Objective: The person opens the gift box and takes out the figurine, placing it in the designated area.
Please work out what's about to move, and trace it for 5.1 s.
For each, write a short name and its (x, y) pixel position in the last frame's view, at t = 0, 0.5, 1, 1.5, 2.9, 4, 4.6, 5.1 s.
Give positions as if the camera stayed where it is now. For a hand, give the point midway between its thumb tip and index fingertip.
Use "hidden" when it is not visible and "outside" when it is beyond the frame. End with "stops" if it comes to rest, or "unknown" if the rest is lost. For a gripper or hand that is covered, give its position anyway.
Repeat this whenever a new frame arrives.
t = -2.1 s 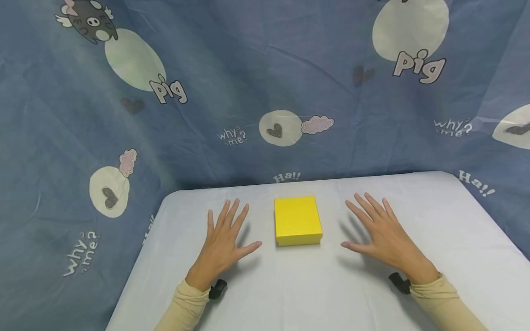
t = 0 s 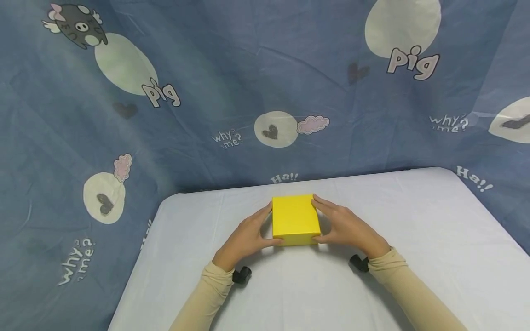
yellow gift box lid: (296, 217) (293, 211) (285, 204) (262, 193) (239, 235) stops
left hand: (271, 219) (265, 212) (258, 207) (235, 205) (210, 242) (212, 241) (223, 228) (262, 222)
right hand: (304, 219) (303, 213) (301, 200) (277, 199) (250, 231) (249, 232) (254, 223) (285, 223)

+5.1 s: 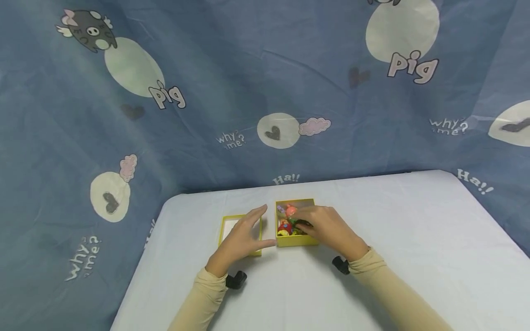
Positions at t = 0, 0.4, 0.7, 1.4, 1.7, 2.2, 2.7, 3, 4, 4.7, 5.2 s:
black-haired doll figurine: (301, 223) (302, 223) (302, 224) (302, 223) (301, 218) (311, 212) (325, 209) (335, 214) (340, 219) stops
left hand: (264, 223) (275, 220) (277, 218) unknown
right hand: (287, 224) (292, 224) (293, 224) (292, 222) (291, 216) (304, 207) (318, 206) (327, 209) (332, 215) stops

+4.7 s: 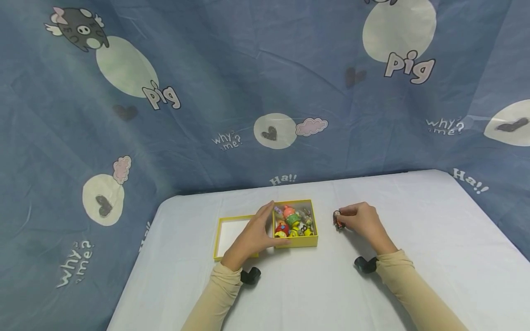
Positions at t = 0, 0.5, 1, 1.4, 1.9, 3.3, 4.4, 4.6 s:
right hand: (329, 216) (328, 216) (330, 215) (330, 215) (323, 201) (271, 233) stops

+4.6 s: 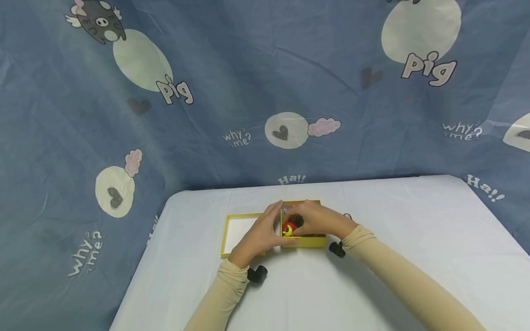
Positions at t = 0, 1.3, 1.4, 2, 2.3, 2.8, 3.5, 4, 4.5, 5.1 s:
red ice cream cone figurine: (289, 228) (289, 225) (289, 223) (299, 216) (305, 216) (321, 212) (355, 214) (364, 221) (365, 220) (357, 220)
right hand: (280, 232) (282, 219) (283, 216) (292, 207) (299, 206) (315, 202) (348, 204) (357, 212) (357, 210) (354, 205)

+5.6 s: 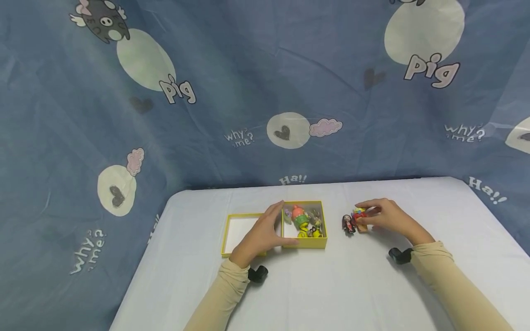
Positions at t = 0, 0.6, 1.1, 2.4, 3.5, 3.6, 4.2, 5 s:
right hand: (348, 213) (355, 215) (356, 216) (360, 203) (303, 223) (302, 226) (299, 232) (297, 233)

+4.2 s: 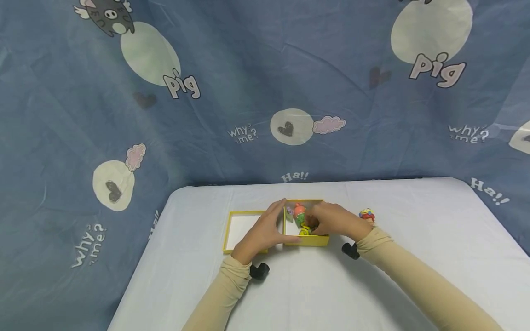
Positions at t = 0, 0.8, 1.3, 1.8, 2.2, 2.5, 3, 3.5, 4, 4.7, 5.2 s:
yellow and blue minion figurine: (306, 230) (306, 230) (295, 231) (291, 230) (292, 230) (293, 227) (298, 221) (312, 212) (331, 205) (367, 206) (386, 215)
right hand: (302, 230) (300, 231) (289, 232) (282, 231) (282, 230) (283, 227) (290, 218) (306, 208) (324, 200) (361, 201) (379, 210)

